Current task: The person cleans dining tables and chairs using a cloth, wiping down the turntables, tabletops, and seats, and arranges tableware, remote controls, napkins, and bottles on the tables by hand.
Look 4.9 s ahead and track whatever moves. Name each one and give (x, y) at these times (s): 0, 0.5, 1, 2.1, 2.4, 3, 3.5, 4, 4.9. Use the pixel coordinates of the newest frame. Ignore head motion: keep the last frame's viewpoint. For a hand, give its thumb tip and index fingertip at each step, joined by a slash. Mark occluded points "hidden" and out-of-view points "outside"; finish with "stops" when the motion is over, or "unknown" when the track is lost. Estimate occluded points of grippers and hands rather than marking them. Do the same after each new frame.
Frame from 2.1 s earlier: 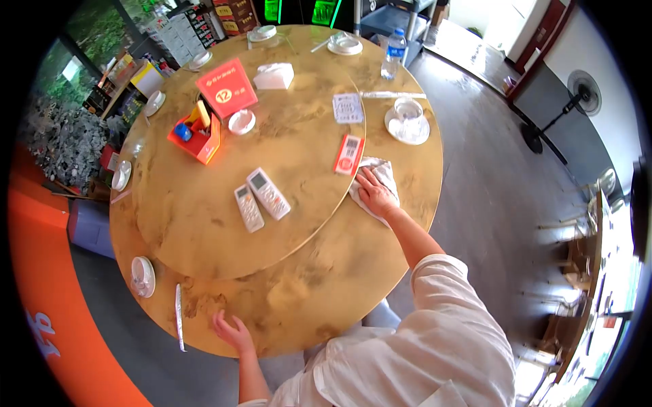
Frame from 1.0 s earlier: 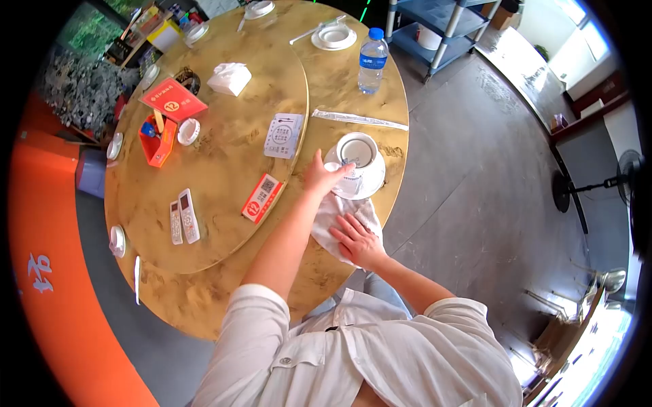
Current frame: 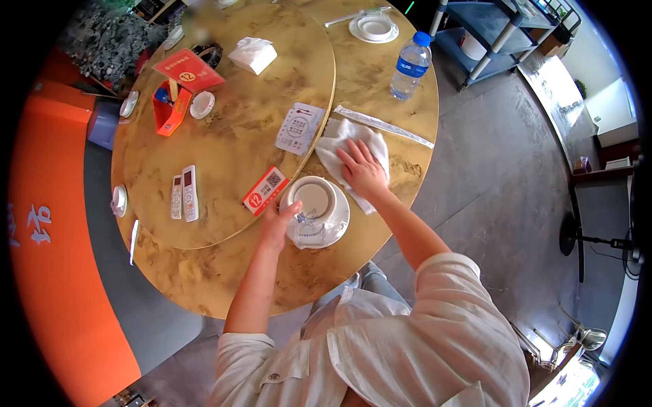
white cleaning cloth: (352, 158) (390, 186) (369, 154) (364, 106) (393, 129) (392, 118) (390, 127) (369, 67) (396, 57)
plastic-wrapped white tableware set: (315, 212) (322, 210) (334, 197) (327, 195) stops
wrapped chopsticks: (384, 126) (384, 126) (384, 126) (387, 138) (369, 160) stops
water bottle with blue cap and label: (411, 67) (411, 67) (411, 67) (411, 67) (411, 67) (411, 67) (400, 67) (367, 110) (362, 104)
left hand: (298, 202)/(292, 197) (311, 197)/(302, 196) (323, 190)/(303, 190) (399, 146)/(401, 139) (383, 169)/(381, 166) (419, 100)/(390, 73) (419, 69)/(399, 64) (377, 103)/(355, 111) (362, 30)/(347, 42)
right hand: (346, 168)/(342, 151) (384, 200)/(380, 181) (356, 168)/(345, 153) (355, 117)/(343, 105) (393, 145)/(380, 131) (383, 129)/(370, 112) (395, 140)/(374, 130) (369, 81)/(355, 73) (408, 66)/(391, 59)

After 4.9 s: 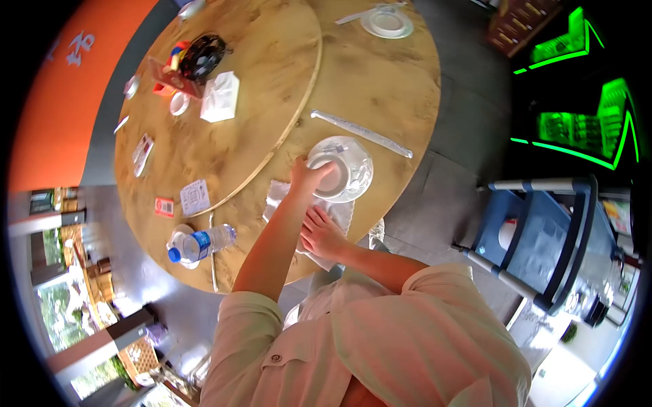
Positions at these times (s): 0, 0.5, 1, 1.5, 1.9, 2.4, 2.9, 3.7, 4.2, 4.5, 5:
white cleaning cloth: (309, 222) (292, 209) (354, 203) (353, 175) (345, 171) (357, 158) (333, 126) (401, 82) (348, 73) (389, 105) (398, 63)
plastic-wrapped white tableware set: (339, 169) (329, 174) (284, 207) stops
wrapped chopsticks: (362, 133) (362, 133) (362, 133) (362, 133) (362, 133) (377, 100) (343, 188) (320, 173) stops
left hand: (325, 162)/(305, 156) (301, 173)/(297, 171) (257, 215)/(265, 217) (268, 208)/(257, 215) (390, 137)/(392, 131) (402, 112)/(402, 107) (384, 232)/(376, 216) (362, 213)/(348, 190) (353, 223)/(345, 209) (369, 194)/(366, 182) (382, 16)/(373, 11)
right hand: (304, 240)/(296, 222) (303, 217)/(297, 204) (349, 223)/(338, 208) (345, 184)/(334, 168) (348, 186)/(337, 168) (369, 171)/(355, 158) (324, 139)/(310, 131) (391, 93)/(381, 79) (340, 78)/(332, 69) (395, 114)/(380, 100) (403, 72)/(386, 58)

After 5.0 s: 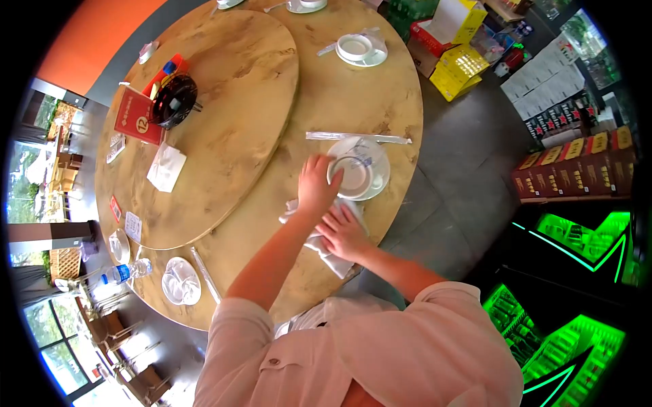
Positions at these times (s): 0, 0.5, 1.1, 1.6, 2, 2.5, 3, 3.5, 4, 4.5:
white cleaning cloth: (326, 232) (344, 234) (335, 225) (391, 159) (287, 240) (377, 148) (348, 146) (375, 153) (315, 125) (397, 85)
plastic-wrapped white tableware set: (359, 169) (359, 169) (355, 168) (324, 157) (294, 278) (281, 259) (301, 235) stops
wrapped chopsticks: (359, 137) (359, 131) (295, 190) (284, 193) (279, 316) (277, 300) (273, 239) (346, 178) (325, 202) (325, 198)
left hand: (340, 174)/(335, 161) (384, 123)/(382, 117) (346, 170)/(328, 159) (299, 163)/(293, 159) (277, 286)/(272, 281) (266, 268)/(263, 265) (289, 240)/(278, 237) (371, 224)/(382, 202) (357, 217)/(351, 198) (388, 211)/(384, 198)
right hand: (325, 242)/(315, 221) (333, 240)/(321, 220) (334, 236)/(319, 221) (379, 164)/(372, 151) (296, 243)/(282, 240) (372, 151)/(370, 136) (347, 156)/(338, 142) (378, 159)/(365, 145) (304, 140)/(294, 130) (386, 95)/(380, 83)

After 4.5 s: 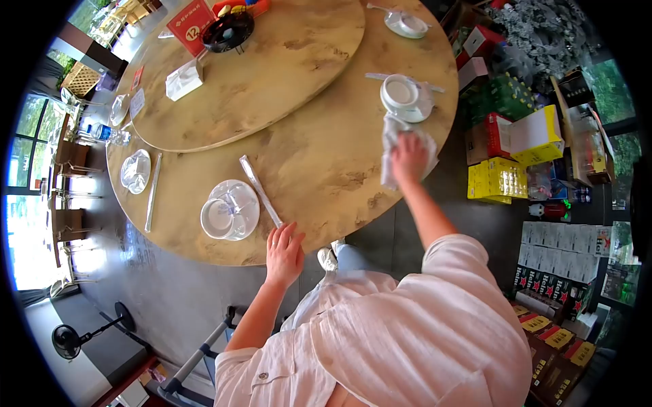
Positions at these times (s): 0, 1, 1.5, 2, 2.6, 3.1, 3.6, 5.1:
white cleaning cloth: (406, 153) (378, 150) (389, 148) (399, 143) (371, 86) (384, 131) (364, 83) (399, 60)
plastic-wrapped white tableware set: (406, 98) (406, 98) (407, 96) (414, 92) (384, 172) (346, 182) (376, 151) (374, 150)
wrapped chopsticks: (404, 81) (404, 85) (370, 96) (381, 90) (373, 219) (343, 227) (341, 146) (389, 121)
left hand: (297, 246)/(302, 234) (432, 85)/(432, 82) (399, 84)/(379, 90) (405, 80)/(393, 88) (370, 170)/(359, 181) (328, 188)/(326, 196) (361, 137)/(352, 145) (422, 138)/(410, 124)
right hand: (390, 153)/(393, 140) (403, 169)/(397, 167) (406, 163)/(391, 152) (414, 156)/(400, 147) (364, 95)/(359, 80) (396, 129)/(382, 126) (363, 78)/(355, 72) (394, 63)/(385, 52)

